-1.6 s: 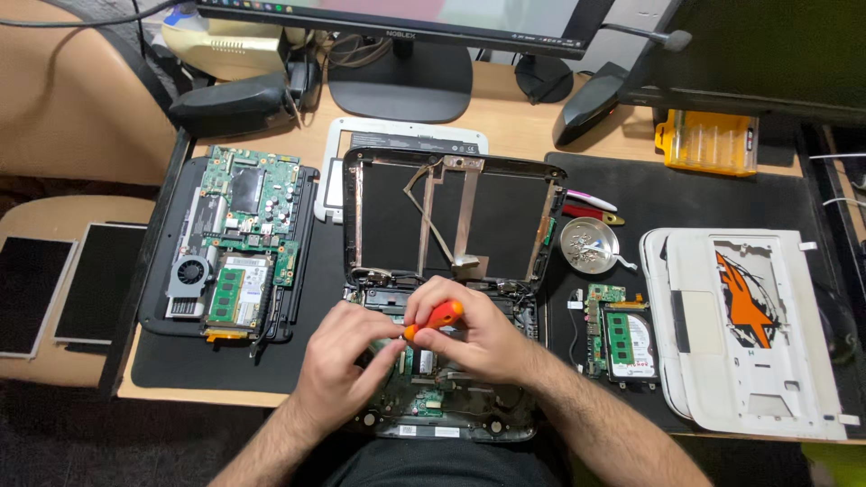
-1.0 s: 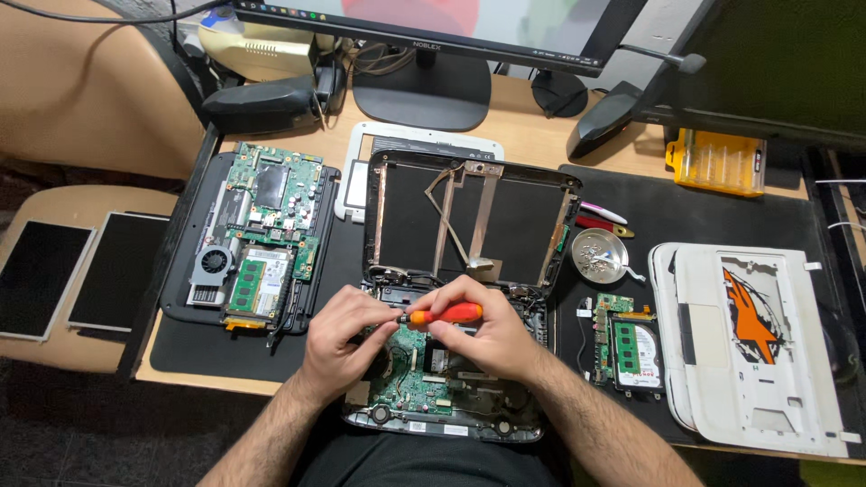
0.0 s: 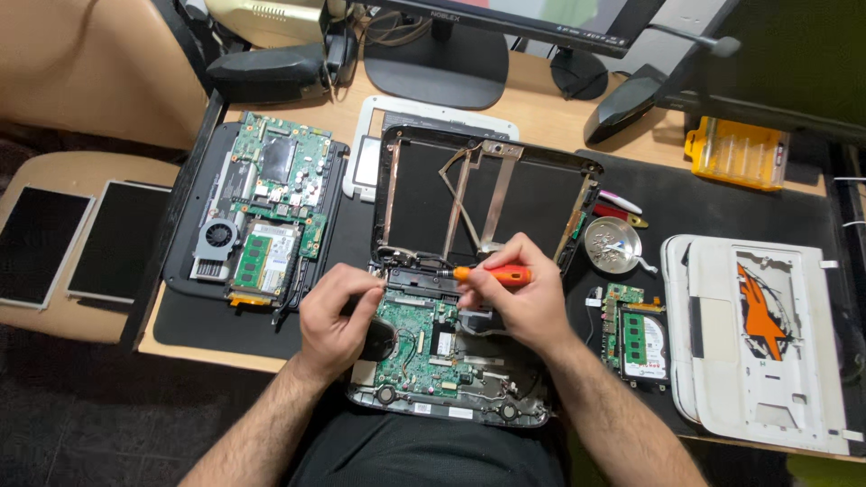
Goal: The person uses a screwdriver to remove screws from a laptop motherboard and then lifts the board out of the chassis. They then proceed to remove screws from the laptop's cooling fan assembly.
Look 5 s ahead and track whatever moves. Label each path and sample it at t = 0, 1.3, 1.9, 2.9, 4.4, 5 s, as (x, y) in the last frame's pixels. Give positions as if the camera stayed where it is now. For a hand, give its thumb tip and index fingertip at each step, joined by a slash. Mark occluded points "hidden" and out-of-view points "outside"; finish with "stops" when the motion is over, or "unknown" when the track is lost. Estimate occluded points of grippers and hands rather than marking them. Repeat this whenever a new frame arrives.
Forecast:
red and orange screwdriver: (490, 275) (445, 305) (467, 291) (484, 272) (482, 268) (499, 259)
left hand: (379, 288)/(387, 289) (397, 300)/(399, 318) (349, 299)/(380, 279) (365, 280)/(366, 305) (349, 317)/(355, 306) (348, 316)/(350, 311)
right hand: (472, 276)/(486, 270) (432, 313)/(428, 303) (456, 299)/(455, 285) (474, 273)/(479, 232) (468, 275)/(484, 230) (485, 257)/(503, 227)

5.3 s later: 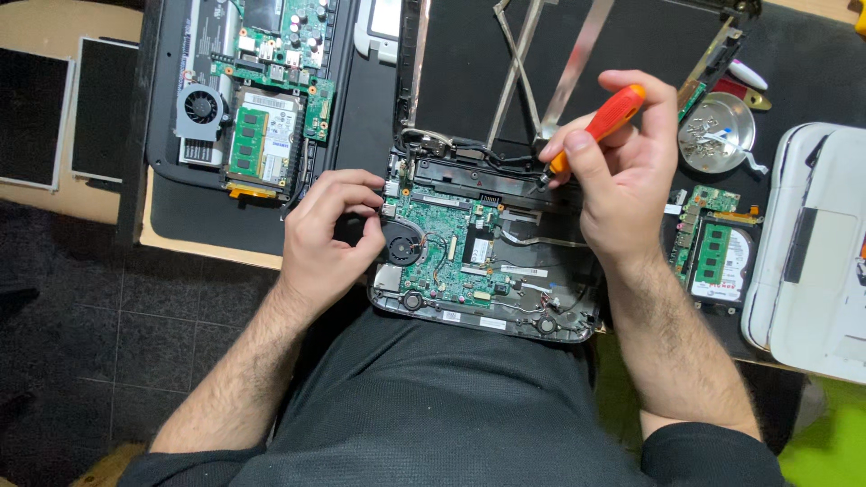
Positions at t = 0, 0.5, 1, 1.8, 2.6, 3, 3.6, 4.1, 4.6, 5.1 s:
red and orange screwdriver: (590, 135) (544, 157) (519, 284) (569, 280) (565, 282) (516, 302) (502, 299) (486, 315) (493, 313) (494, 319)
right hand: (574, 127)/(605, 87) (522, 164)/(548, 119) (495, 296)/(532, 244) (551, 284)/(614, 272) (540, 283)/(606, 278) (494, 305)/(552, 291) (482, 305)/(528, 287) (487, 338)/(486, 327) (503, 332)/(499, 302) (486, 361)/(504, 315)

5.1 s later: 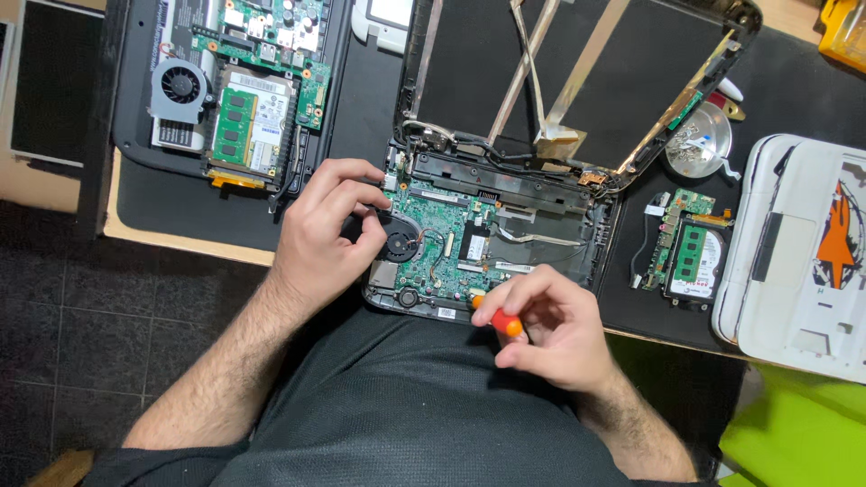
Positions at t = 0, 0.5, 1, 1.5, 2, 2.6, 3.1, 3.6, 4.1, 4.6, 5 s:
red and orange screwdriver: (498, 318) (501, 315) (497, 313) (501, 317) (506, 293) (517, 291) (515, 294) (498, 304) (504, 309) (506, 294) (521, 284)
right hand: (491, 360)/(507, 314) (506, 330)/(483, 320) (516, 321)/(479, 287) (514, 326)/(482, 315) (501, 328)/(482, 274) (503, 303)/(487, 277) (501, 305)/(486, 278) (488, 320)/(503, 273) (494, 340)/(504, 281) (508, 312)/(501, 283) (549, 291)/(519, 262)

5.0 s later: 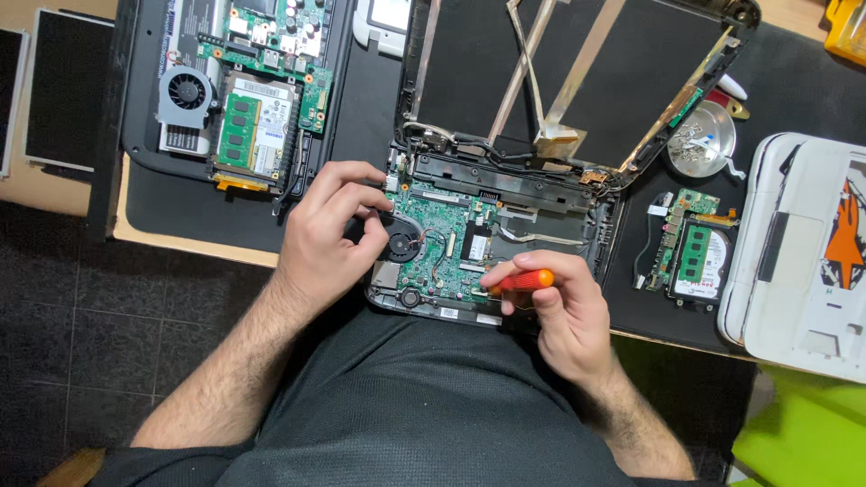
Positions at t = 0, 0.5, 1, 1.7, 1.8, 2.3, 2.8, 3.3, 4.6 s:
red and orange screwdriver: (518, 283) (509, 284) (506, 284) (770, 171) (774, 163) (726, 206) (436, 279) (431, 281) (406, 302)
right hand: (546, 290)/(516, 261) (528, 290)/(506, 265) (526, 293)/(504, 265) (739, 156)/(740, 152) (747, 146)/(744, 146) (683, 185)/(683, 188) (419, 285)/(424, 260) (414, 289)/(418, 271) (408, 313)/(388, 286)

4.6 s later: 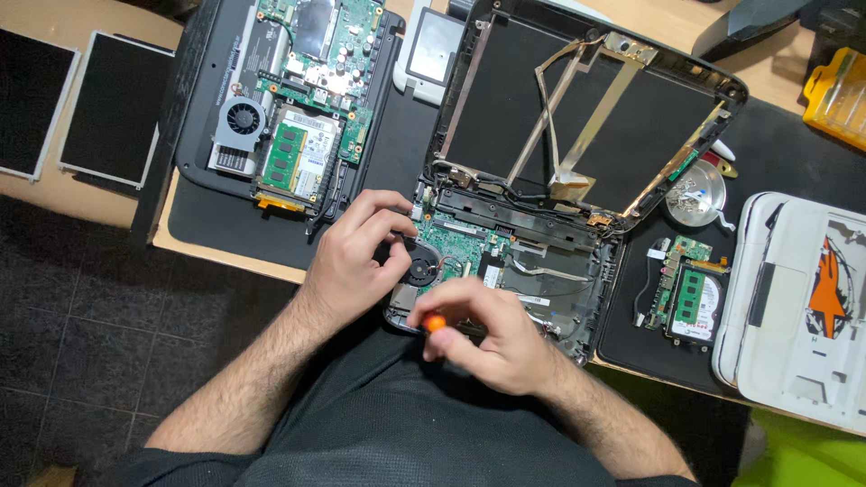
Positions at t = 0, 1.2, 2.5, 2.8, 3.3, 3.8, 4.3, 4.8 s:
red and orange screwdriver: (433, 322) (435, 332) (431, 326) (431, 328) (442, 316) (457, 297) (449, 301) (477, 297)
right hand: (434, 332)/(417, 306) (418, 352)/(436, 327) (446, 325)/(405, 316) (438, 330)/(403, 325) (437, 339)/(433, 297) (477, 297)/(433, 288) (468, 300)/(427, 294) (511, 305)/(460, 290)

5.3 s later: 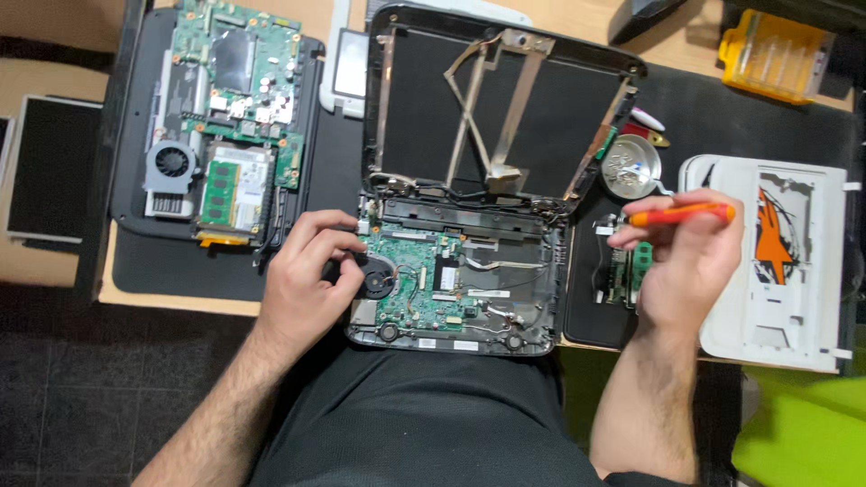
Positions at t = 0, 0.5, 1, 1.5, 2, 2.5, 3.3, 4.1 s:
red and orange screwdriver: (673, 215) (704, 165) (698, 167) (636, 252) (566, 273) stops
right hand: (714, 215)/(680, 202) (696, 154)/(697, 162) (689, 154)/(691, 163) (619, 252)/(614, 242) (553, 274)/(550, 269) (547, 271)/(546, 271) stops

